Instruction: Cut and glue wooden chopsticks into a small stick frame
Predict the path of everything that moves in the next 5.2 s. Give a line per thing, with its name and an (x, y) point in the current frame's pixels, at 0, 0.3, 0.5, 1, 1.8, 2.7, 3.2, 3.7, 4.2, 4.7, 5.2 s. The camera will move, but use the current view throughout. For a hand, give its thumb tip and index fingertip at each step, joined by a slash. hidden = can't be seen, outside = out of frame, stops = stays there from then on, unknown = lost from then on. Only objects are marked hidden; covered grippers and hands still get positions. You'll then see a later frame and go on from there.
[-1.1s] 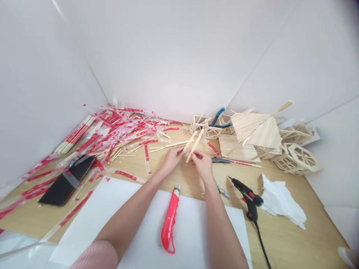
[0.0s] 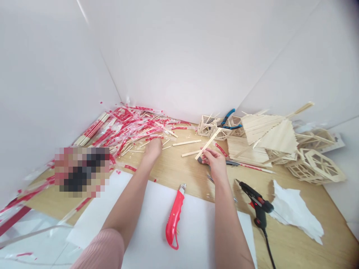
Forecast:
flat strip of glued chopsticks: (208, 143) (210, 144) (214, 143) (218, 144) (208, 144) (207, 144) (207, 144) (206, 145) (203, 143) (199, 145) (199, 145)
flat strip of glued chopsticks: hidden hidden hidden hidden (169, 131) (169, 131) (169, 131) (169, 131) (169, 131) (141, 109) (155, 114)
bunch of red and clear plastic wrappers: (134, 129) (134, 129) (134, 129) (134, 129) (135, 123) (117, 108) (119, 113) (111, 120) stops
left hand: (161, 145)/(161, 146) (154, 143)/(157, 141) (161, 141)/(163, 141) (176, 147)/(178, 146) (140, 135)/(136, 122) (128, 111)/(127, 106) (128, 116)/(131, 118) (151, 130)/(154, 129) (144, 125)/(143, 125) (137, 122)/(139, 115) (142, 128)/(148, 121)
right hand: (203, 151)/(201, 149) (206, 150)/(203, 148) (210, 150)/(207, 148) (214, 151)/(212, 151) (206, 150)/(203, 151) (204, 150)/(202, 151) (204, 150)/(202, 151) (203, 150)/(201, 151) (201, 150)/(198, 150) (197, 151)/(195, 151) (196, 151)/(194, 151)

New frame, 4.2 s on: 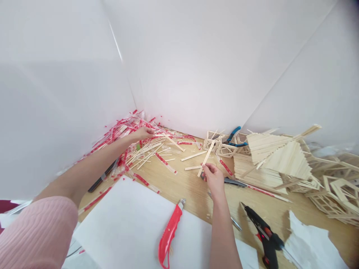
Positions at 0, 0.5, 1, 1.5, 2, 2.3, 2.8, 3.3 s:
flat strip of glued chopsticks: (206, 158) (202, 159) (201, 159) (197, 159) (191, 159) (189, 158) stops
flat strip of glued chopsticks: (175, 143) (152, 123) (162, 128) (167, 136) (190, 158) (186, 160) (182, 159) (177, 156)
left hand: (154, 137)/(153, 137) (147, 134)/(149, 129) (150, 140)/(155, 134) (154, 148)/(160, 141) (182, 172)/(184, 168) (183, 177)/(183, 170) (180, 175)/(177, 169) (176, 175)/(176, 166)
right hand: (203, 165)/(201, 165) (199, 165)/(197, 165) (198, 166)/(197, 166) (195, 166)/(192, 165) (189, 168)/(187, 165) (186, 169)/(184, 166) stops

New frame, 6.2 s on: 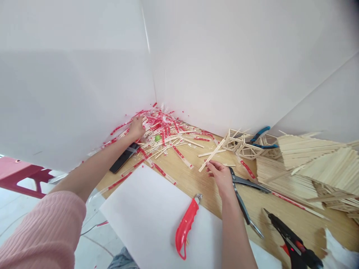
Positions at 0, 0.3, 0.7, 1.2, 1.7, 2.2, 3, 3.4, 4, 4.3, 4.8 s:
flat strip of glued chopsticks: (211, 155) (211, 155) (213, 154) (210, 155) (199, 166) (198, 175) stops
single wooden chopstick: hidden hidden hidden hidden hidden hidden (176, 144) (181, 149) (195, 150) (199, 151) (200, 150)
left hand: (144, 129)/(145, 117) (163, 144)/(165, 142) (165, 141)/(166, 140) (157, 143)/(159, 141) (164, 144)/(164, 143) unknown
right hand: (208, 163)/(205, 161) (208, 163)/(205, 161) (209, 162)/(206, 160) (207, 163)/(204, 161) (200, 172)/(198, 174) (205, 182)/(203, 185) (203, 159)/(201, 152) (201, 162)/(200, 161) (232, 162)/(231, 162) (204, 165)/(202, 158) (212, 156)/(210, 156)

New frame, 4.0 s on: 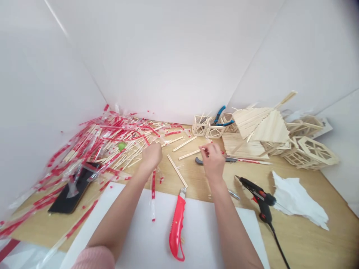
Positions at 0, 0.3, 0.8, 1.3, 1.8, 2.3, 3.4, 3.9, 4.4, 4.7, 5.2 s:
flat strip of glued chopsticks: (190, 155) (190, 155) (190, 155) (190, 155) (190, 155) (190, 155) (183, 145) (185, 146) (187, 147) stops
left hand: (159, 150)/(161, 150) (173, 149)/(174, 147) (173, 149)/(175, 148) (172, 148)/(175, 147) (171, 149)/(174, 147) (172, 150)/(173, 147) (173, 149)/(174, 147) (172, 151)/(174, 147) (176, 151)/(175, 146) stops
right hand: (203, 148)/(202, 149) (180, 160)/(176, 153) (186, 148)/(184, 148) (184, 146)/(184, 146) (195, 143)/(193, 144) (199, 140)/(196, 140) (198, 148)/(194, 148) unknown

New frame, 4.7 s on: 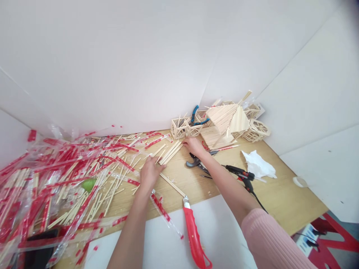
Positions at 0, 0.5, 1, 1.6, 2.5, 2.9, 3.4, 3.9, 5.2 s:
flat strip of glued chopsticks: (172, 185) (172, 185) (172, 185) (172, 185) (157, 245) (157, 255) (173, 207) (186, 167) (193, 159)
single wooden chopstick: (159, 158) (160, 159) (160, 159) (154, 155) (147, 260) (161, 258) (171, 210) (184, 175) (191, 163)
bunch of red and clear plastic wrappers: (42, 169) (42, 169) (42, 169) (42, 169) (42, 169) (42, 169) (42, 169) (42, 169) (23, 180)
left hand: (165, 164)/(161, 159) (165, 164)/(162, 159) (164, 164)/(162, 160) (162, 161)/(160, 155) (145, 245)/(145, 225) (158, 246)/(156, 222) (173, 195)/(171, 182) (180, 172)/(180, 162) (65, 161)/(58, 152)
right hand: (184, 144)/(182, 144) (183, 143)/(179, 142) (183, 144)/(178, 144) (189, 149)/(184, 146) (172, 256)/(166, 244) outside/(168, 255) (179, 225)/(173, 216) (186, 186)/(182, 183) (191, 179)/(186, 176)

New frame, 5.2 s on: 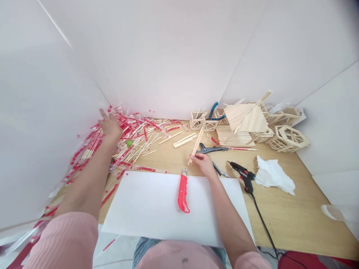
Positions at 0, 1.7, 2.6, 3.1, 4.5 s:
flat strip of glued chopsticks: (197, 143) (158, 141) (159, 142) (162, 143) (166, 143)
single wooden chopstick: (195, 146) (156, 142) (158, 145) (161, 146) (164, 147)
left hand: (122, 123)/(120, 118) (161, 141)/(161, 140) (161, 142)/(161, 141) (165, 143)/(165, 143) (168, 145)/(168, 143)

